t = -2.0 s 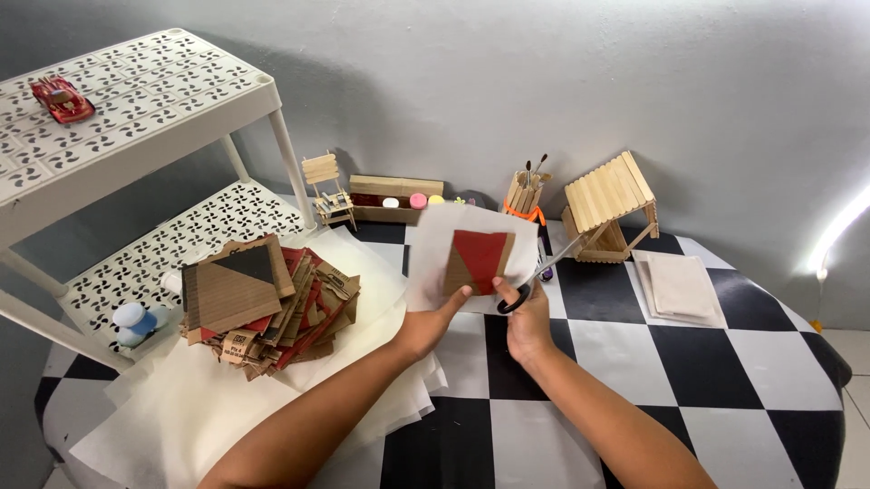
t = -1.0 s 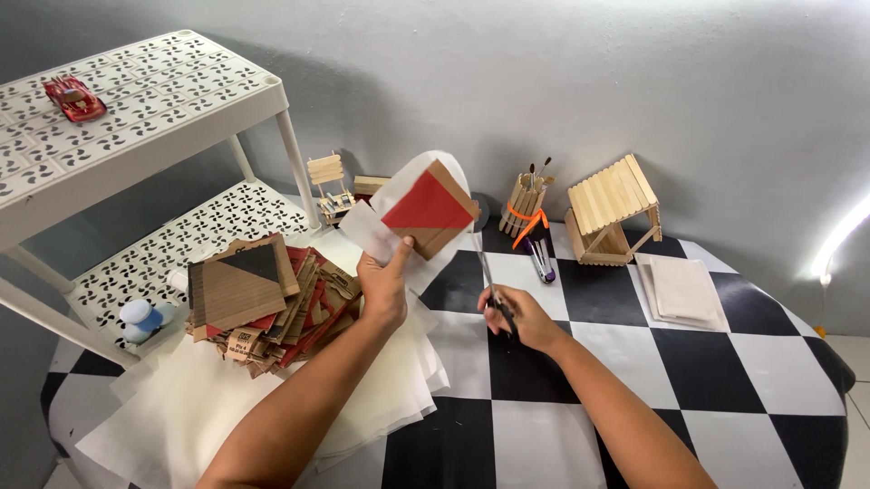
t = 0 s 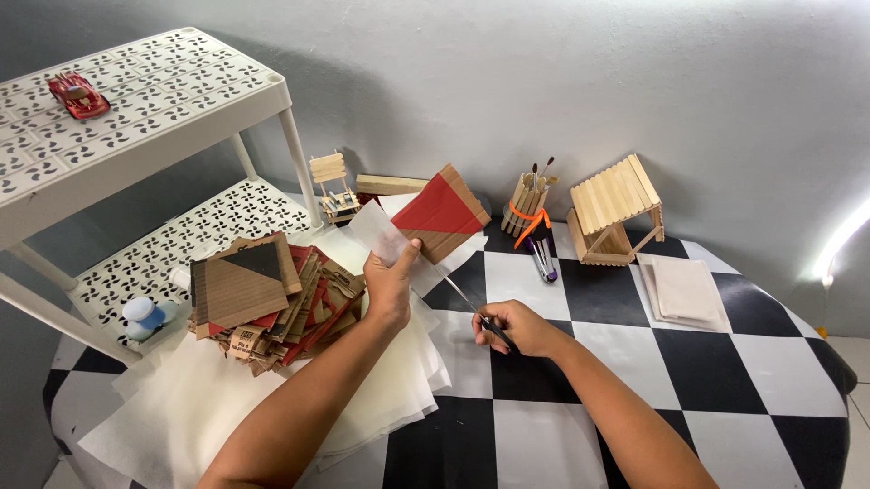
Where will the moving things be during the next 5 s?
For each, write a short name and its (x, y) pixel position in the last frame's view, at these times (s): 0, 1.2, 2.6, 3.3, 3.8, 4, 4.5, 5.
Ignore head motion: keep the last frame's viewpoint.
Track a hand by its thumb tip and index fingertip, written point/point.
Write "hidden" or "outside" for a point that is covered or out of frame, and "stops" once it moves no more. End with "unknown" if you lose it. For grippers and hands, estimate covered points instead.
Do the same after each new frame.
red and brown cardboard piece: (440, 215) (484, 287) (454, 256) (461, 272) (466, 283) (466, 285) (467, 284) (481, 284)
translucent white paper sheet: (412, 240) (498, 282) (447, 253) (463, 268) (472, 287) (474, 288) (479, 288) (484, 282)
black-handled scissors: (478, 316) hidden (524, 317) (579, 308) (590, 290) (572, 273) (596, 295) (596, 295)
left hand: (425, 235)/(409, 229) (469, 276)/(463, 264) (426, 259)/(414, 239) (437, 269)/(424, 250) (443, 279)/(435, 259) (443, 281)/(435, 259) (443, 281)/(435, 260) (451, 276)/(455, 252)
right hand: (469, 343)/(477, 338) (527, 313)/(520, 282) (520, 331)/(533, 300) (588, 337)/(585, 306) (591, 308)/(594, 285) (572, 284)/(580, 277) (523, 295)/(523, 298) (514, 285)/(532, 261)

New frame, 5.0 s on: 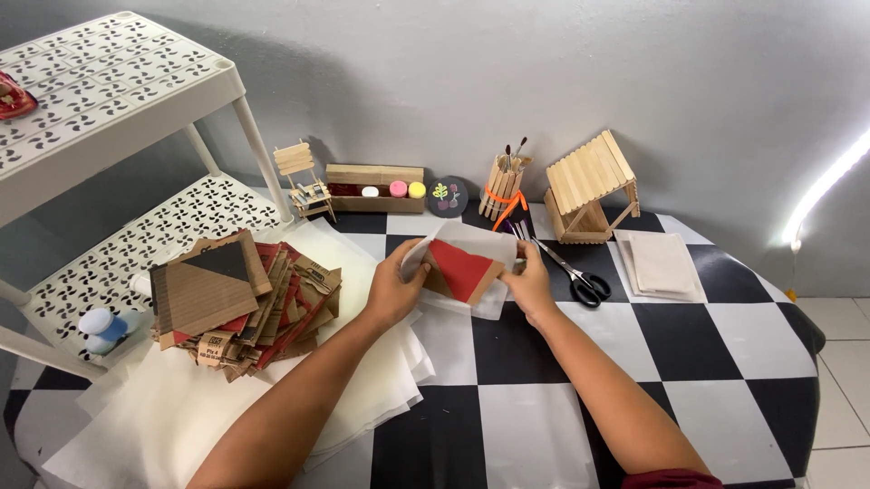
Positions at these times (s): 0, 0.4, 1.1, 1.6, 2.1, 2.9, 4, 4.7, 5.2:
left hand: (428, 266)/(430, 241) (421, 264)/(416, 241) (432, 273)/(423, 258) (435, 273)/(431, 269) (430, 277)/(430, 290) (445, 309)/(443, 294) (437, 305)/(441, 289) (427, 302)/(436, 309) (437, 316)/(436, 313)
right hand: (493, 270)/(510, 244) (490, 256)/(494, 248) (484, 275)/(478, 260) (492, 280)/(481, 267) (491, 290)/(479, 278) (484, 299)/(472, 281) (466, 302)/(468, 300) (473, 318)/(476, 311) (470, 315)/(472, 311)

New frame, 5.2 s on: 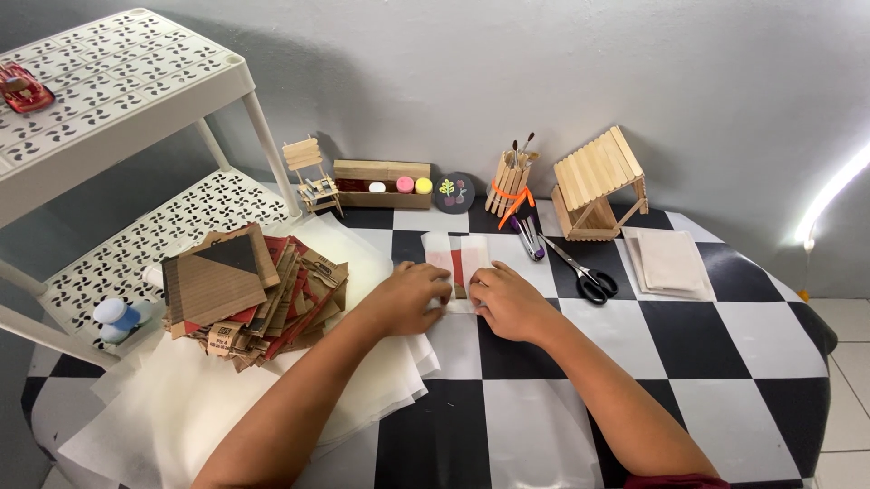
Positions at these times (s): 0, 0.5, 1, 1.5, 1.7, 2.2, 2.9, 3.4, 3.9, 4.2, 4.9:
left hand: (443, 311)/(442, 308) (451, 314)/(451, 296) (448, 306)/(457, 296) (450, 305)/(455, 295) (450, 301)/(454, 295) (449, 289)/(452, 289) (448, 300)/(453, 296) (451, 290)/(454, 288) (449, 294)/(454, 290) (452, 302)/(453, 295) (451, 293)/(455, 292)
right hand: (476, 311)/(478, 307) (478, 303)/(475, 297) (478, 306)/(472, 295) (478, 306)/(474, 298) (474, 302)/(473, 297) (474, 292)/(475, 292) (469, 306)/(467, 293) (469, 296)/(468, 291) (475, 303)/(476, 298) (474, 302)/(475, 300) (475, 290)/(472, 291)

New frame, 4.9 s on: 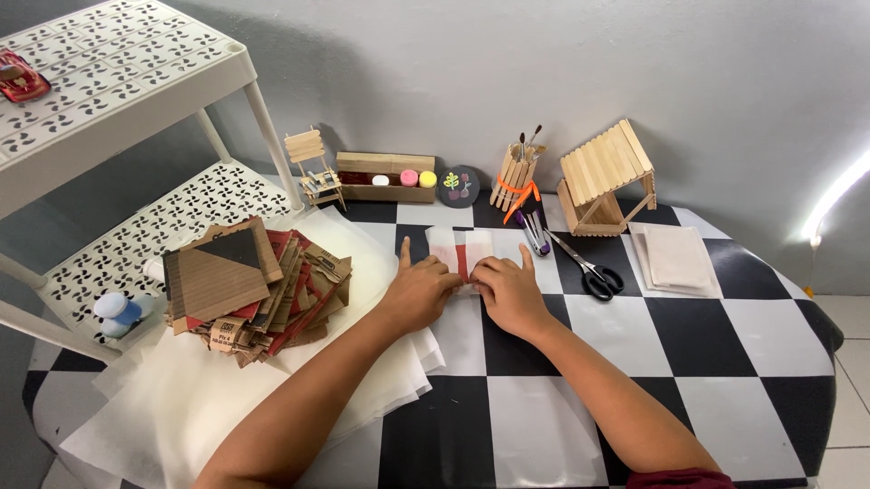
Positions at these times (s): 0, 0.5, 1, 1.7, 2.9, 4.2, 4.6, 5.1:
red and brown cardboard piece: (462, 265) (462, 265) (463, 265) (470, 259) (453, 235) (439, 222) (457, 237) (461, 246)
translucent white paper sheet: (461, 259) (462, 259) (463, 260) (470, 251) (451, 235) (438, 219) (457, 233) (460, 241)
purple and silver stapler: (537, 234) (537, 234) (537, 234) (537, 234) (537, 234) (468, 271) (470, 286) (476, 291)
left hand: (454, 289)/(458, 287) (455, 283)/(455, 282) (453, 289)/(458, 261) (452, 286)/(434, 249) (456, 271)/(439, 254) (457, 254)/(440, 240) (471, 274)/(458, 252) (473, 282)/(467, 261)
right hand: (478, 286)/(475, 286) (477, 286)/(478, 285) (477, 286)/(475, 280) (479, 290)/(508, 258) (516, 245)/(511, 242) (465, 287)/(461, 262) (456, 286)/(457, 286) (457, 290)/(467, 307)

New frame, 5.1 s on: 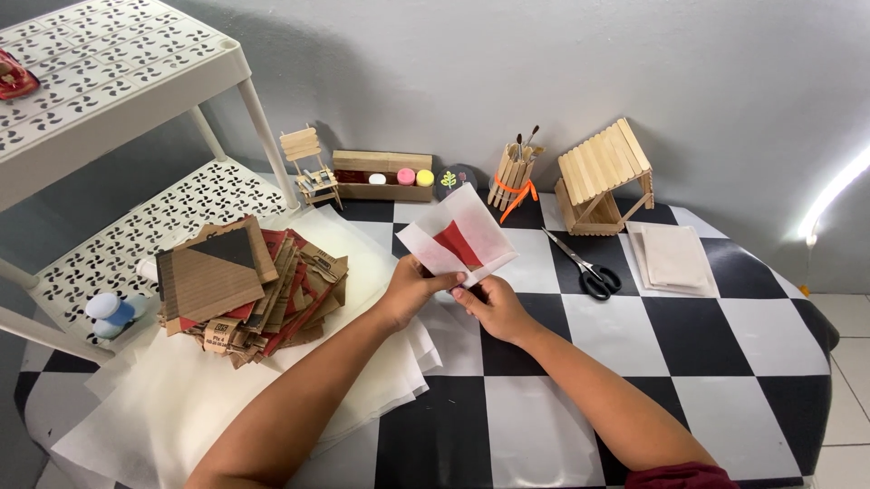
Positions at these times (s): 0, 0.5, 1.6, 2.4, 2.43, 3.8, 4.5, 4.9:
red and brown cardboard piece: (458, 244) (448, 228) (436, 231) (431, 226) (431, 226) (448, 223) (447, 248) (447, 254)
translucent white paper sheet: (457, 239) (445, 228) (432, 231) (431, 227) (431, 227) (444, 220) (439, 249) (443, 254)
purple and silver stapler: (473, 289) (469, 284) (474, 298) (479, 304) (479, 304) (518, 258) (538, 268) (538, 268)
left hand: (470, 280)/(464, 259) (464, 264)/(455, 262) (448, 250)/(435, 243) (454, 253)/(441, 237) (456, 253)/(442, 236) (442, 261)/(419, 233) (440, 282)/(400, 218) (436, 282)/(422, 245)
right hand: (454, 289)/(464, 305) (448, 290)/(452, 277) (461, 286)/(453, 273) (460, 293)/(455, 279) (460, 293)/(455, 278) (508, 260)/(513, 236) (492, 280)/(469, 273) (493, 282)/(465, 277)

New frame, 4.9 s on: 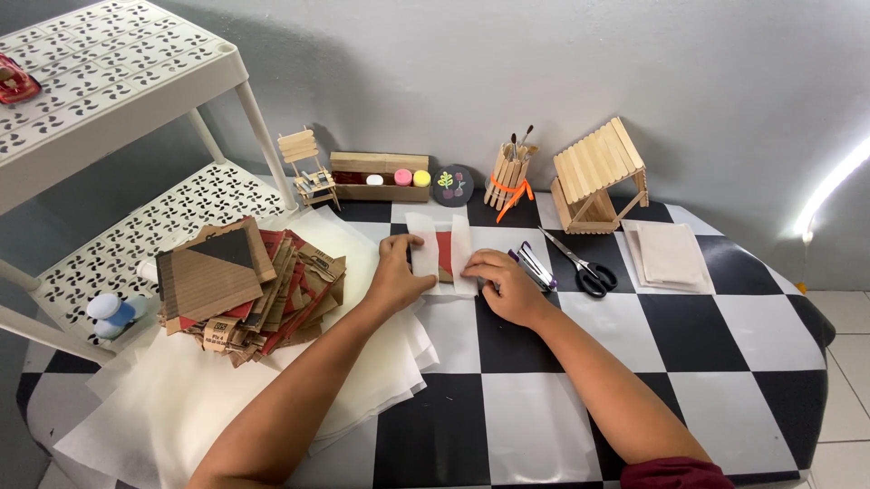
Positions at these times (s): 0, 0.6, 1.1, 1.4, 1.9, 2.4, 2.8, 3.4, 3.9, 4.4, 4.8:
left hand: (434, 282)/(420, 245) (431, 279)/(431, 267) (408, 278)/(424, 268) (403, 272)/(417, 263) (406, 274)/(417, 261) (415, 281)/(421, 268) (419, 284)/(425, 283) (442, 294)/(441, 278) (435, 280)/(441, 284) (443, 288)/(447, 279) (443, 280)/(448, 280)
right hand: (491, 281)/(463, 277) (483, 295)/(465, 279) (466, 308)/(462, 286) (459, 305)/(461, 286) (460, 302)/(461, 286) (458, 303)/(462, 288) (459, 305)/(464, 292) (473, 276)/(475, 277) (471, 283)/(475, 283) (465, 288)/(466, 273) (471, 281)/(469, 278)

